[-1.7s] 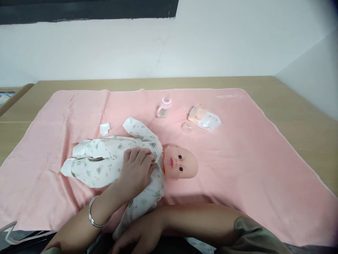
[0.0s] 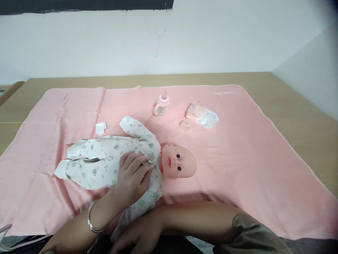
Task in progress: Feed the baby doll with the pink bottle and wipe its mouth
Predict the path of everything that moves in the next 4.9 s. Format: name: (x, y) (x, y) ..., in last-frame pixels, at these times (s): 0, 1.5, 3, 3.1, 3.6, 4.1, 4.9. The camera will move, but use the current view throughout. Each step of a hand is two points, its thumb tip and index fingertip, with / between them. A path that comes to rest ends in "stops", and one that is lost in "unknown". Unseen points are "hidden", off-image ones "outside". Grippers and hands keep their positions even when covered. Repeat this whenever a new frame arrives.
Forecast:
left hand: (148, 165)/(151, 171) (148, 166)/(153, 168) (114, 164)/(116, 170) (115, 164)/(116, 170) (118, 166)/(120, 165) (129, 171)/(130, 171) (128, 166)/(134, 155)

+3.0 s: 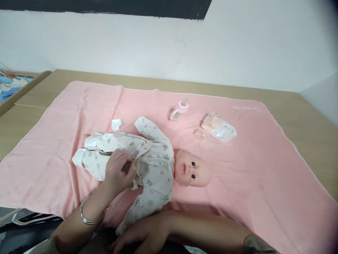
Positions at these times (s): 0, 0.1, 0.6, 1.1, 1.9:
left hand: (130, 160)/(132, 165) (130, 160)/(132, 166) (132, 162)/(135, 162) (143, 169)/(144, 169) (142, 164)/(148, 154)

